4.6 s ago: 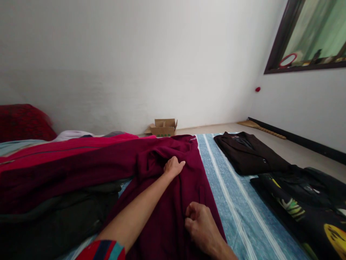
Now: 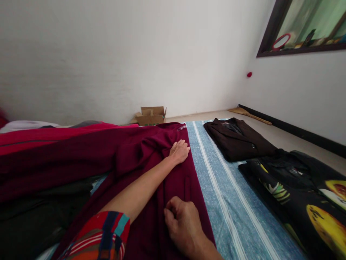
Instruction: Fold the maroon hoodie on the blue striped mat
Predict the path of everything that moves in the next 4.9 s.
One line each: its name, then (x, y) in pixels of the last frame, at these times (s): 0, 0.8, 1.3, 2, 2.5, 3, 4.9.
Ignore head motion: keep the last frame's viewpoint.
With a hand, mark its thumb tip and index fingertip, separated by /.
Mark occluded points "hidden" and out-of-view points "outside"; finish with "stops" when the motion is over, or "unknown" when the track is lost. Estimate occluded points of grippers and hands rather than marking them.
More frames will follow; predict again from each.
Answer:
maroon hoodie: (149, 170) (144, 201) (144, 204) (139, 211) (133, 216) (125, 226) hidden
left hand: (190, 148)/(188, 148) (141, 242)/(147, 224) outside outside outside outside outside
right hand: (171, 211)/(167, 217) (161, 232)/(175, 226) (176, 227)/(180, 233) (178, 226)/(186, 229) (174, 237)/(180, 236) outside unknown

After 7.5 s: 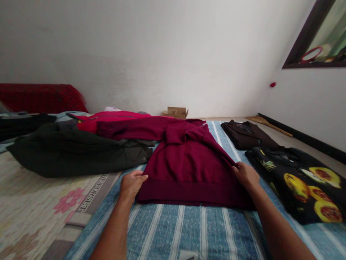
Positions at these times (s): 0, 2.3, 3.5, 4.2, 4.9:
left hand: (148, 176)/(145, 174) (142, 171)/(142, 177) unknown
right hand: (233, 167)/(235, 169) (232, 137)/(231, 138) (233, 148)/(234, 148) (242, 163)/(243, 161) (249, 175)/(249, 176)

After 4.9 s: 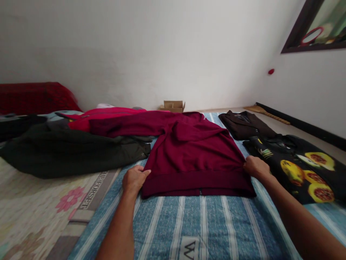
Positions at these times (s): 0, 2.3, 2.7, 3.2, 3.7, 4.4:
left hand: (149, 170)/(145, 171) (160, 140)/(156, 141) (158, 140)/(155, 143) (161, 139)/(158, 142) unknown
right hand: (246, 163)/(246, 164) (226, 129)/(226, 131) (228, 128)/(228, 131) (228, 130)/(228, 133) (228, 132)/(229, 133) (228, 130)/(228, 131)

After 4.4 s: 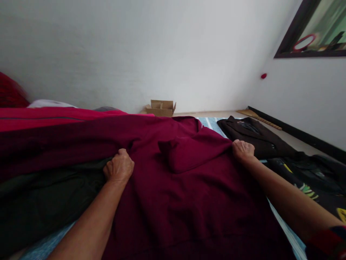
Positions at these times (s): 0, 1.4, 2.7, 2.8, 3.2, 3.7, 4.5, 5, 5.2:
maroon hoodie: (178, 175) (181, 170) (182, 174) (183, 174) (182, 176) (186, 180) (187, 184) (188, 187) (187, 189)
right hand: (237, 145)/(236, 146) (234, 143)/(239, 147) (245, 153)/(244, 153) (243, 153)/(243, 153) (246, 170)/(249, 175) (262, 190)/(263, 187) outside outside outside

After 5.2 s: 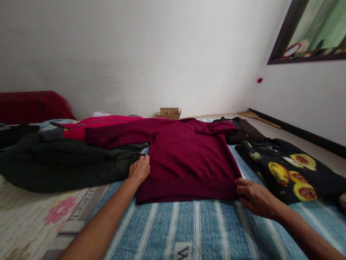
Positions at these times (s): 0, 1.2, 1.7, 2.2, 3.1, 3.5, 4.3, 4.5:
left hand: (148, 165)/(148, 162) (173, 192)/(175, 176) (168, 195)/(175, 190) (169, 197)/(175, 199) (159, 188)/(157, 193) (188, 188)/(191, 179) (202, 171)/(198, 162) (201, 169)/(199, 161)
right hand: (241, 198)/(242, 202) (231, 150)/(231, 151) (231, 153)/(234, 154) unknown

